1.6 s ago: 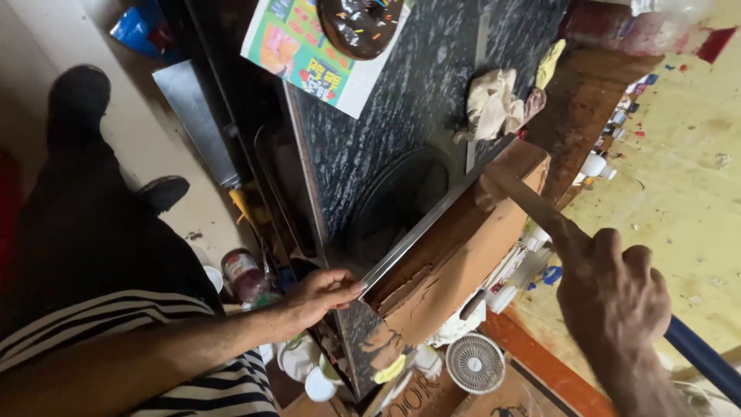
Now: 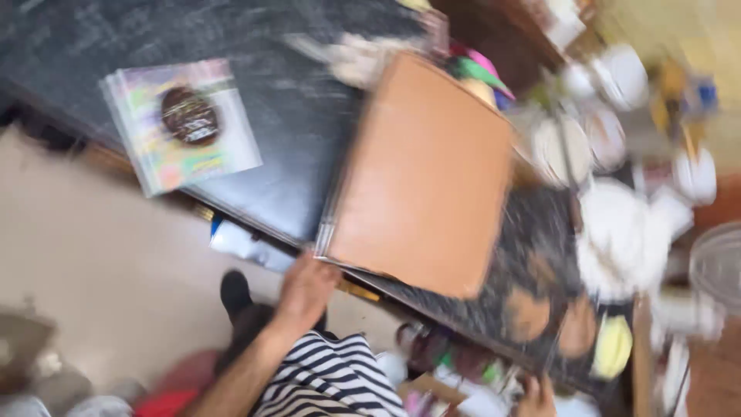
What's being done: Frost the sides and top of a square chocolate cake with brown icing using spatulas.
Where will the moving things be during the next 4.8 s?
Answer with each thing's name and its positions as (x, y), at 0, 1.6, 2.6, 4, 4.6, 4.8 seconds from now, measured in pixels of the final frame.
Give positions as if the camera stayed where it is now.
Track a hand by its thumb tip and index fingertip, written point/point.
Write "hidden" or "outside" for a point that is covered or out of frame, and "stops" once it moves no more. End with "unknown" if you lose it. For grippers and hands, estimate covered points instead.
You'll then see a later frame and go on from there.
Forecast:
square chocolate-frosted cake on board: (419, 176) (351, 185) (322, 183) (366, 149) (381, 153) (372, 147)
blue-handled spatula: hidden hidden (300, 195) (520, 370) (528, 356) (516, 343)
left hand: (314, 255)/(321, 255) (308, 252)/(320, 256) (299, 240)/(317, 250) (252, 196)/(286, 198) (315, 229)/(336, 224) (299, 224)/(328, 213)

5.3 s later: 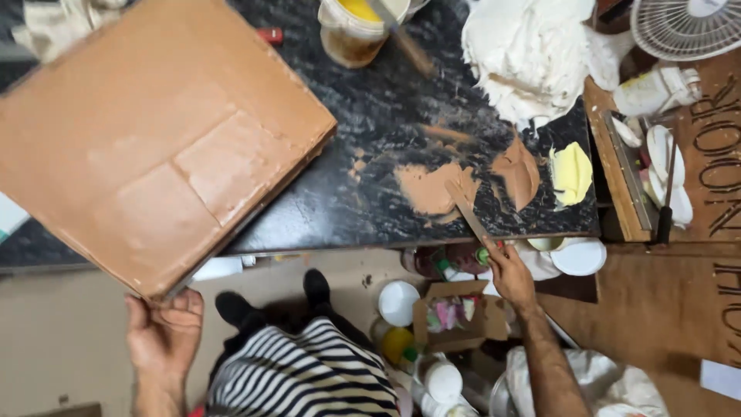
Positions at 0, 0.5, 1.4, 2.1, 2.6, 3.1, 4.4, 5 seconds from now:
square chocolate-frosted cake on board: (156, 139) (173, 146) (126, 155) (71, 194) (78, 192) (98, 178) (159, 145) (148, 145)
blue-handled spatula: (480, 232) (446, 266) (393, 143) outside outside hidden (422, 266) (467, 231)
left hand: (122, 296)/(148, 292) (119, 300)/(134, 287) (135, 283)/(142, 278) (131, 282)/(156, 279) (140, 286)/(161, 281) (137, 269)/(153, 264) (106, 294)/(115, 282) (105, 293)/(114, 281)
right hand: (488, 259)/(485, 236) (451, 277)/(447, 256) (423, 178)/(402, 131) outside outside unknown

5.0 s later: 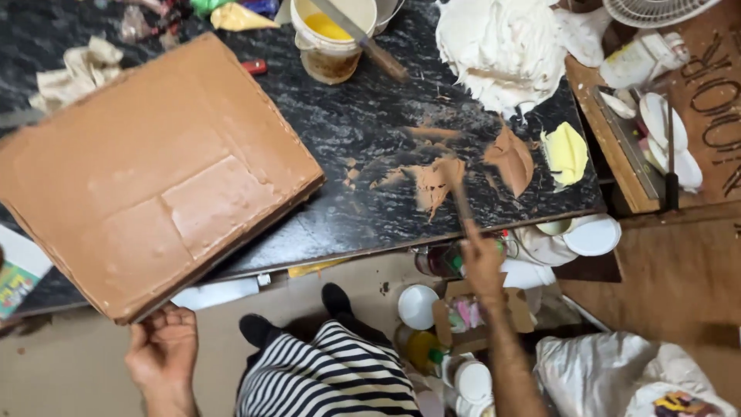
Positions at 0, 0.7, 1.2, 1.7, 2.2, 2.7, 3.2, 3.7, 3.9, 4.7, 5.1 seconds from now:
square chocolate-frosted cake on board: (156, 176) (134, 183) (104, 213) (99, 215) (100, 212) (115, 209) (132, 194) (84, 227) (92, 231) (87, 221) (109, 184)
blue-handled spatula: (467, 220) (493, 201) (178, 120) (148, 185) (158, 211) (121, 201) (222, 205) (84, 109) (5, 54) (202, 136) (504, 126)
left hand: (130, 317)/(137, 304) (150, 315)/(154, 310) (132, 305)/(147, 295) (128, 304)/(149, 296) (120, 302)/(134, 291) (82, 299)/(113, 283) (44, 277)/(79, 262) (74, 302)/(98, 295) (134, 308)/(155, 300) (156, 299)/(173, 292) (140, 291)/(148, 286)
right hand: (459, 245)/(464, 222) (463, 254)/(449, 227) (47, 233)/(23, 239) outside/(21, 302) outside/(27, 321) outside (77, 303)/(83, 296) unknown

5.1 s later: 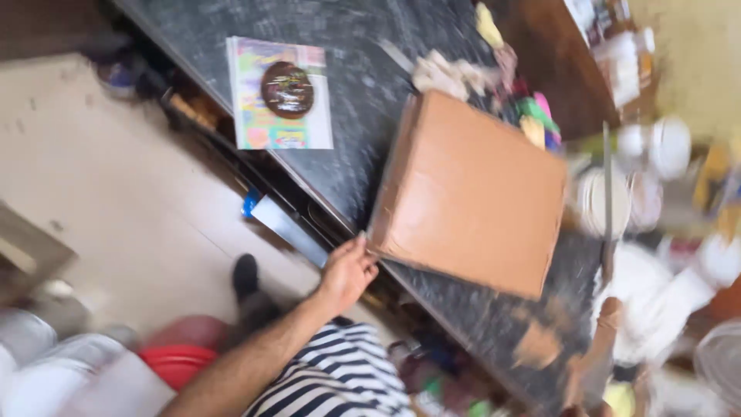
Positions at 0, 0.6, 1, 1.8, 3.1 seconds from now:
square chocolate-frosted cake on board: (469, 195) (468, 201) (470, 198) (447, 188) (482, 210)
blue-handled spatula: (597, 361) (496, 400) (408, 302) (412, 323) (489, 336)
left hand: (365, 242)/(371, 244) (357, 276)/(367, 273) (367, 290)/(386, 284) (388, 301)/(386, 287) (412, 285)/(404, 262)
right hand: (548, 414)/(557, 410) outside (439, 378)/(452, 368) (450, 390)/(465, 370) outside

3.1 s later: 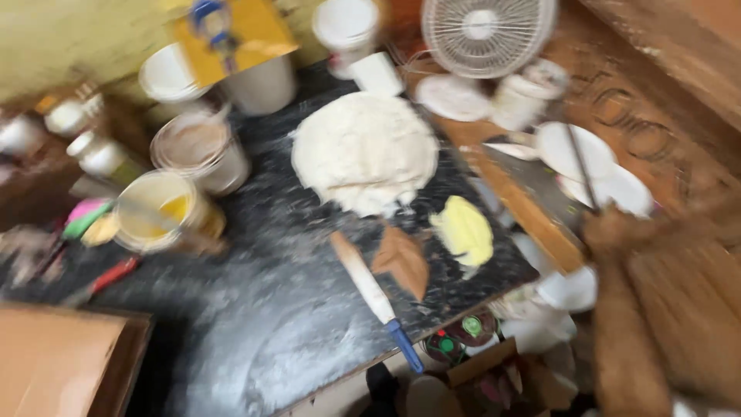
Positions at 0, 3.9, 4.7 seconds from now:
long black-handled palette knife: (585, 180) (265, 401) outside
left hand: outside/(200, 416) outside outside
right hand: (586, 215)/(609, 213) (293, 411)/(298, 416) outside

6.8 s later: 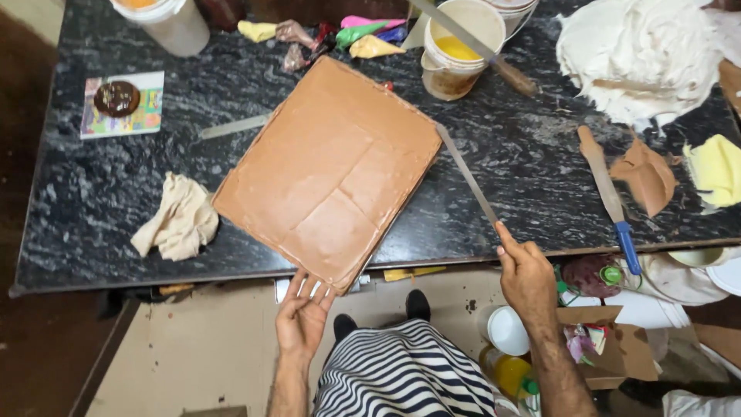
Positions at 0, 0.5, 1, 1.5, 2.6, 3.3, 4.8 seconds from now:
long black-handled palette knife: (477, 195) (395, 233) (407, 217) (519, 227) (356, 251) (483, 235) (462, 193)
left hand: (304, 297)/(307, 265) (321, 314)/(310, 265) (284, 303)/(285, 270) (293, 290)/(326, 255) (291, 266)/(310, 238) (260, 297)/(301, 263) (219, 300)/(264, 263)
right hand: (501, 250)/(499, 223) (445, 292)/(433, 266) (444, 284)/(434, 256) (523, 271)/(527, 242) (413, 295)/(396, 267) (494, 284)/(494, 254) (490, 250)/(483, 219)

